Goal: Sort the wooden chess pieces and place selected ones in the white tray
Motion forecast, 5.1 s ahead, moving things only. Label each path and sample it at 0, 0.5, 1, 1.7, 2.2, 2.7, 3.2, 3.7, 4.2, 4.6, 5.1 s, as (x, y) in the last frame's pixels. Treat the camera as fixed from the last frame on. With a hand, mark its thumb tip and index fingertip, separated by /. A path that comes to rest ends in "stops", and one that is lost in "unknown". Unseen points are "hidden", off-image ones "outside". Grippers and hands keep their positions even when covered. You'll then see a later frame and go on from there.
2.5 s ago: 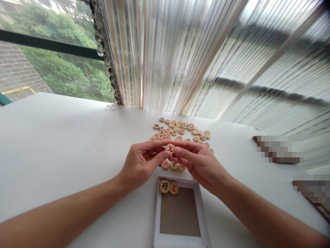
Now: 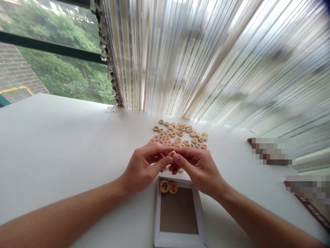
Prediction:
right hand: (171, 158)/(164, 155) (174, 160)/(170, 150) (174, 164)/(173, 152) (175, 164)/(175, 152) stops

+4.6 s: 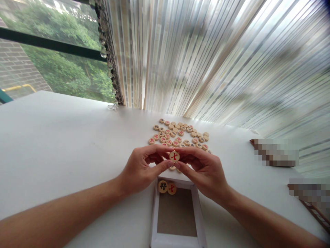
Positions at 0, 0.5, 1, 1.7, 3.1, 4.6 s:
round wooden chess piece with red character: (174, 156) (174, 156) (174, 157) (175, 159) (178, 164) (176, 161)
left hand: (175, 164)/(175, 151) (175, 164)/(176, 151) (174, 163)/(176, 154) (176, 168)/(179, 155) (176, 170)/(180, 163) (176, 169)/(179, 159)
right hand: (175, 164)/(174, 152) (176, 165)/(174, 152) (174, 165)/(173, 154) (170, 169)/(174, 165) (169, 171)/(176, 169) (175, 165)/(174, 164)

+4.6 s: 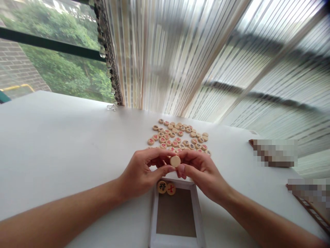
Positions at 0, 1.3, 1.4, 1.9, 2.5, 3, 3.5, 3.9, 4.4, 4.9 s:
round wooden chess piece with red character: (175, 161) (180, 173) (181, 172) (175, 188) (174, 189) stops
left hand: (175, 169)/(177, 160) (174, 171)/(178, 172) (172, 168)/(176, 167) (166, 161)/(171, 158) (166, 162)/(172, 159) (166, 162)/(172, 159) (167, 162)/(172, 159) (165, 162)/(172, 159) (164, 158)/(169, 156) (162, 155)/(166, 156)
right hand: (174, 166)/(173, 164) (178, 180)/(175, 171) (179, 180)/(178, 171) (176, 192)/(174, 185) (174, 194)/(173, 186) (174, 193)/(173, 188) (173, 193)/(173, 187) (180, 183)/(181, 175) (220, 145)/(215, 152) (221, 148)/(215, 151)

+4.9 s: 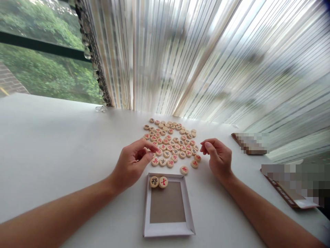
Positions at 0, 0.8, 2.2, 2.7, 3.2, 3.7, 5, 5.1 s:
left hand: (152, 152)/(156, 153) (151, 153)/(156, 153) (141, 137)/(143, 136) (142, 137)/(143, 137) (141, 136)/(143, 135) (150, 122)/(150, 123) (167, 128)/(167, 128) (168, 129)/(167, 129)
right hand: (205, 142)/(201, 145) (206, 140)/(200, 146) (206, 139)/(200, 146) (206, 139)/(201, 146) (204, 139)/(199, 146) (197, 138)/(193, 142) (180, 135)/(180, 134) (180, 135)/(179, 135)

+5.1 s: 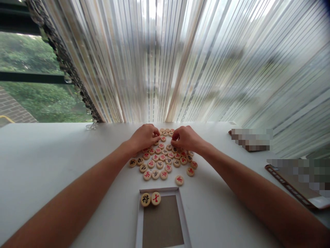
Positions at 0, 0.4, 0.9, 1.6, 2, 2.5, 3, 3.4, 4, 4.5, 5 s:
round wooden chess piece with black character: hidden hidden hidden hidden hidden hidden hidden hidden hidden (153, 134) (160, 132)
left hand: (161, 138)/(160, 137) (159, 137)/(162, 137) (159, 139)/(161, 140) (160, 136)/(161, 139) (153, 130)/(153, 131) (153, 132)/(152, 133) (152, 133)/(152, 134) (152, 135)/(154, 135) (155, 132)/(152, 136) (154, 133)/(153, 133) (157, 131)/(157, 132)
right hand: (174, 142)/(173, 142) (174, 138)/(173, 139) (180, 133)/(180, 132) (179, 136)/(178, 137) (180, 135)/(180, 136) (178, 142)/(177, 141) (179, 140)/(179, 140) (178, 140)/(179, 139) (177, 140)/(177, 139) (174, 138)/(175, 135) (161, 135)/(162, 132)

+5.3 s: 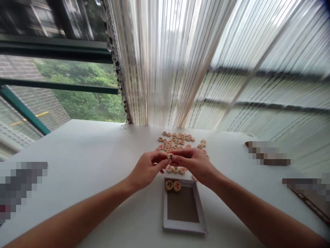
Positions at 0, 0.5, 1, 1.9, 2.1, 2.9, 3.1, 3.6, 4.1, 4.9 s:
round wooden chess piece with black character: (171, 158) (173, 177) (172, 184) (172, 181) (173, 180) (174, 184) (173, 184) (172, 181) (174, 183) (175, 185)
left hand: (174, 162)/(173, 162) (176, 178)/(176, 179) (175, 186)/(176, 183) (174, 183)/(175, 175) (174, 185)/(175, 175) (175, 188)/(176, 185) (175, 187)/(176, 185) (174, 184)/(175, 175) (174, 188)/(175, 177) (175, 191)/(178, 182)
right hand: (170, 158)/(168, 153) (175, 180)/(173, 174) (174, 187)/(174, 181) (175, 182)/(172, 173) (175, 186)/(173, 174) (171, 192)/(174, 183) (171, 192)/(174, 184) (175, 182)/(172, 175) (172, 193)/(172, 178) (174, 184)/(172, 182)

